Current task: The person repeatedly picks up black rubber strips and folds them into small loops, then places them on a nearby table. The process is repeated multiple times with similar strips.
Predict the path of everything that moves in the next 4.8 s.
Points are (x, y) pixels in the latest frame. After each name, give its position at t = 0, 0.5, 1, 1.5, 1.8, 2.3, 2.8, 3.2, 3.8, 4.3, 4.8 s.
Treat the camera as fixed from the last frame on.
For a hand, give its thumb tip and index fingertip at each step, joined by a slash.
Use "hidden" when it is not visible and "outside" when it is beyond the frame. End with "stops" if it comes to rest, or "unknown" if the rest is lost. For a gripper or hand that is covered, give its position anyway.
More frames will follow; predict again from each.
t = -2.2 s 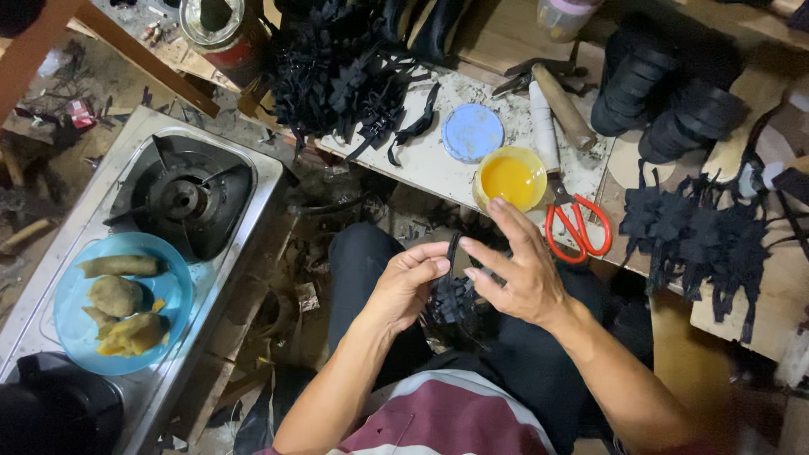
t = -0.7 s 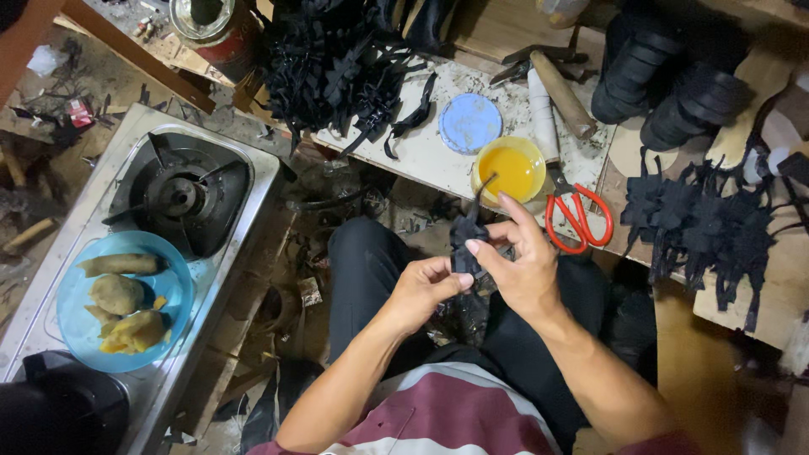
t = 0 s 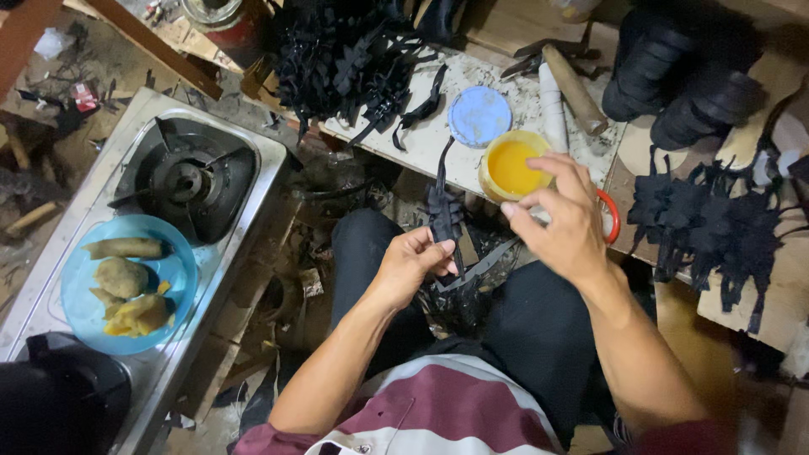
black flower-shaped rubber strip: (444, 211) (453, 207) (446, 206) (541, 250) outside (803, 261) (803, 261) (803, 261) hidden hidden hidden
black flower-shaped rubber strip: (423, 109) (423, 109) (423, 109) (423, 109) (423, 109) (423, 109) (428, 102) (451, 174) (477, 284) (473, 276) (456, 304)
left hand: (449, 243)/(448, 252) (457, 240)/(458, 246) (452, 235)/(455, 239) (505, 296)/(515, 286) (486, 285)/(492, 280) (441, 228)/(444, 220) (423, 116)/(422, 100) (446, 181)/(445, 190) (457, 282)/(480, 288) (478, 272)/(479, 261) (465, 262)/(466, 262)
right hand: (510, 211)/(523, 206) (488, 276)/(466, 261) (493, 279)/(482, 279) (540, 258)/(574, 215) (800, 266)/outside (787, 267)/outside (777, 288)/(807, 275) (606, 279)/(626, 243) (509, 292)/(513, 233) (492, 260)/(511, 207) (495, 226)/(503, 190)

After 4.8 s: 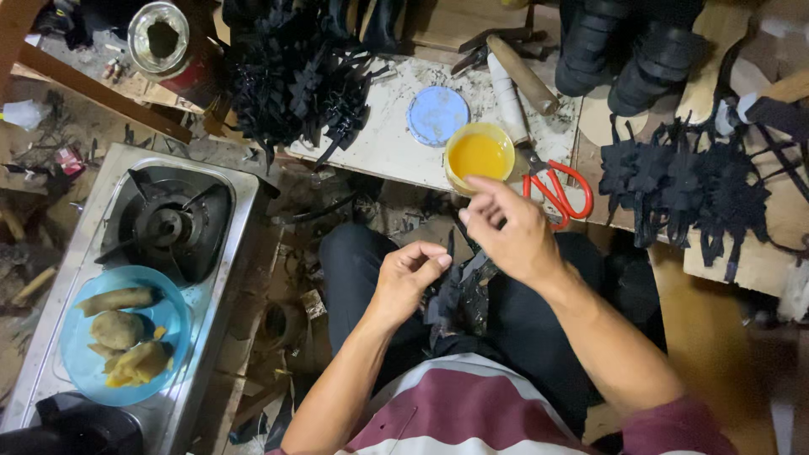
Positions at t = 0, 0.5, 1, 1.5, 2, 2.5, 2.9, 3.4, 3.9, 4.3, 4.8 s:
black flower-shaped rubber strip: (445, 301) (426, 297) (437, 304) (438, 311) (451, 246) (424, 252) (421, 238) (434, 218) (435, 217) (446, 225) (447, 227)
left hand: (446, 259)/(447, 259) (429, 259)/(441, 244) (438, 262)/(450, 244) (440, 279)/(455, 250) (438, 261)/(433, 232) (428, 276)/(433, 275) (431, 256)/(432, 260) (443, 247)/(438, 255) (442, 245)/(440, 254) stops
right hand: (465, 219)/(468, 183) (473, 206)/(487, 201) (468, 255)/(447, 246) (473, 239)/(461, 231) (454, 260)/(467, 201) (470, 198)/(487, 174) (483, 197)/(497, 191) (477, 283)/(450, 268) (480, 280)/(454, 267) (480, 282)/(459, 269) (488, 280)/(463, 262)

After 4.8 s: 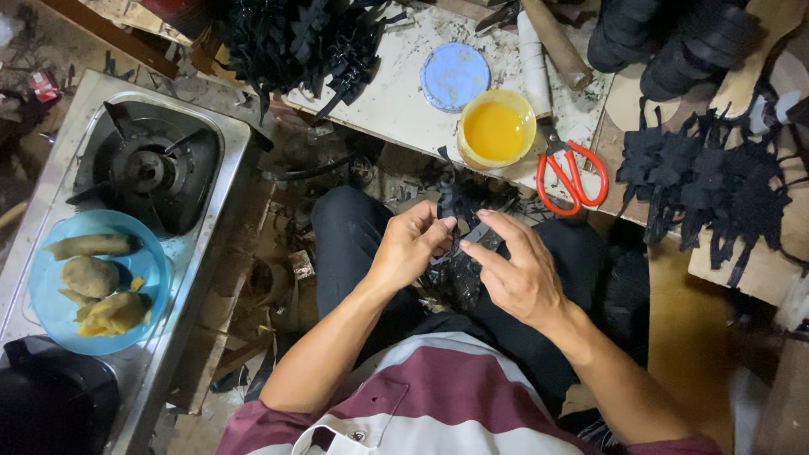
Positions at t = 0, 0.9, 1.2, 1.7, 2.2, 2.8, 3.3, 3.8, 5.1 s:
black flower-shaped rubber strip: (451, 202) (448, 193) (476, 228) (690, 177) hidden hidden hidden hidden hidden
black flower-shaped rubber strip: (350, 72) (350, 72) (350, 72) (350, 72) (350, 72) (352, 57) (413, 159) (447, 230) (415, 244)
left hand: (450, 220)/(448, 229) (448, 215)/(443, 226) (470, 245)/(467, 255) (478, 259)/(483, 251) (416, 191)/(418, 183) (350, 65)/(349, 59) (406, 164)/(399, 138) (429, 223)/(432, 194) (421, 229)/(423, 219)
right hand: (489, 262)/(466, 241) (480, 273)/(456, 256) (494, 253)/(510, 218) (680, 192)/(743, 162) (708, 227)/(740, 208) (620, 247)/(632, 227) (500, 238)/(516, 200) (452, 254)/(470, 205) (484, 182)/(506, 181)

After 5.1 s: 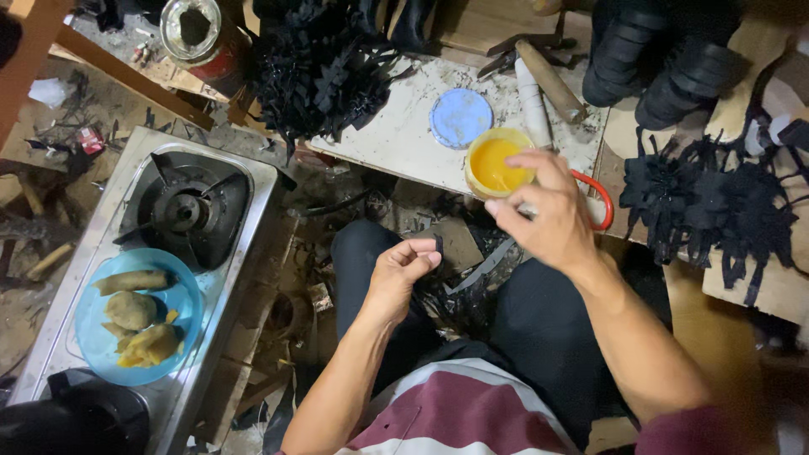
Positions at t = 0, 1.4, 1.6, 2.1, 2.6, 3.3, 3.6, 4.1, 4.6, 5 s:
black flower-shaped rubber strip: (430, 272) (447, 276) (453, 273) (471, 242) (440, 224) (445, 223) (436, 216) (444, 217) (453, 223) (455, 228)
left hand: (435, 257)/(437, 248) (441, 261)/(444, 231) (432, 255)/(438, 229) (470, 287)/(471, 291) (450, 256)/(444, 266) (453, 253)/(449, 262) (448, 248)/(444, 258) (454, 251)/(448, 262) (459, 255)/(455, 266) (459, 257)/(457, 268)
right hand: (493, 211)/(513, 209) (460, 297)/(466, 239) (464, 274)/(476, 221) (482, 248)/(498, 209) (484, 290)/(468, 280) (487, 292)/(465, 281) (495, 288)/(476, 281) (496, 290)/(476, 275) (505, 275)/(487, 259) (513, 225)/(515, 199)

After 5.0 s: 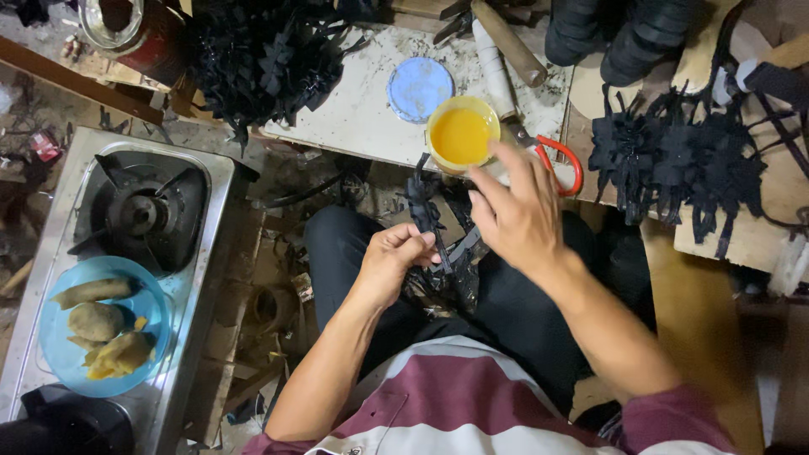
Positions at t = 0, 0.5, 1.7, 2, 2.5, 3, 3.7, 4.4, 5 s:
black flower-shaped rubber strip: (422, 206) (415, 203) (479, 242) (659, 149) hidden hidden hidden hidden hidden
black flower-shaped rubber strip: hidden hidden hidden hidden hidden (316, 49) (321, 96) (413, 229) (412, 273)
left hand: (429, 236)/(428, 247) (419, 230)/(420, 240) (481, 280)/(487, 285) (469, 271)/(475, 260) (375, 181)/(373, 168) (321, 73)/(321, 68) (327, 114)/(316, 85) (385, 208)/(396, 192) (393, 231)/(395, 224)
right hand: (478, 199)/(477, 171) (458, 251)/(437, 236) (498, 247)/(513, 195) (664, 164)/(722, 124) (632, 223)/(648, 208) (557, 250)/(563, 231) (501, 254)/(503, 231) (431, 248)/(441, 202) (455, 184)/(468, 154)

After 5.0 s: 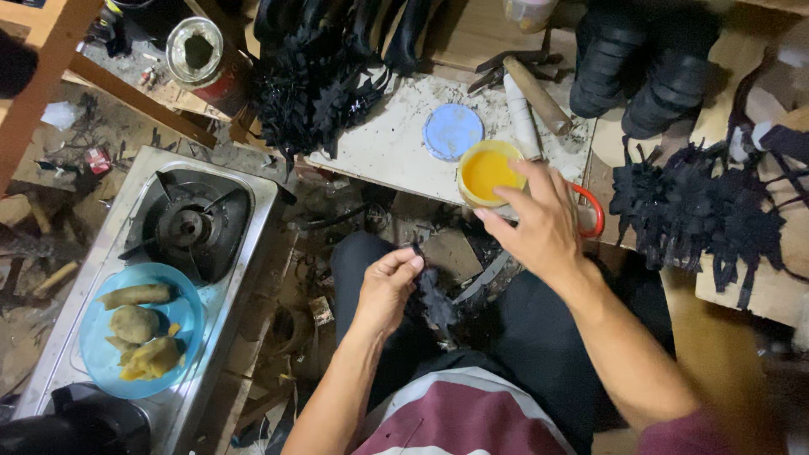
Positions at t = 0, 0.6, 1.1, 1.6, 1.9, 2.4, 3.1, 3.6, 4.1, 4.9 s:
black flower-shaped rubber strip: (435, 301) (436, 316) (450, 322) (449, 312) (449, 293) (430, 255) (429, 239) (427, 238) (433, 239) (754, 224)
left hand: (420, 259)/(421, 253) (430, 274)/(435, 261) (441, 277)/(448, 262) (435, 278)/(443, 252) (429, 262)/(429, 239) (436, 279)/(441, 277) (436, 260)/(437, 262) (437, 262)/(440, 263) (440, 260)/(445, 257) (465, 285)/(473, 281)
right hand: (483, 219)/(497, 192) (479, 253)/(480, 237) (473, 277)/(450, 264) (474, 271)/(467, 247) (451, 290)/(466, 236) (478, 225)/(492, 193) (473, 294)/(448, 279) (475, 303)/(455, 294) (488, 296)/(470, 286) (749, 225)/outside

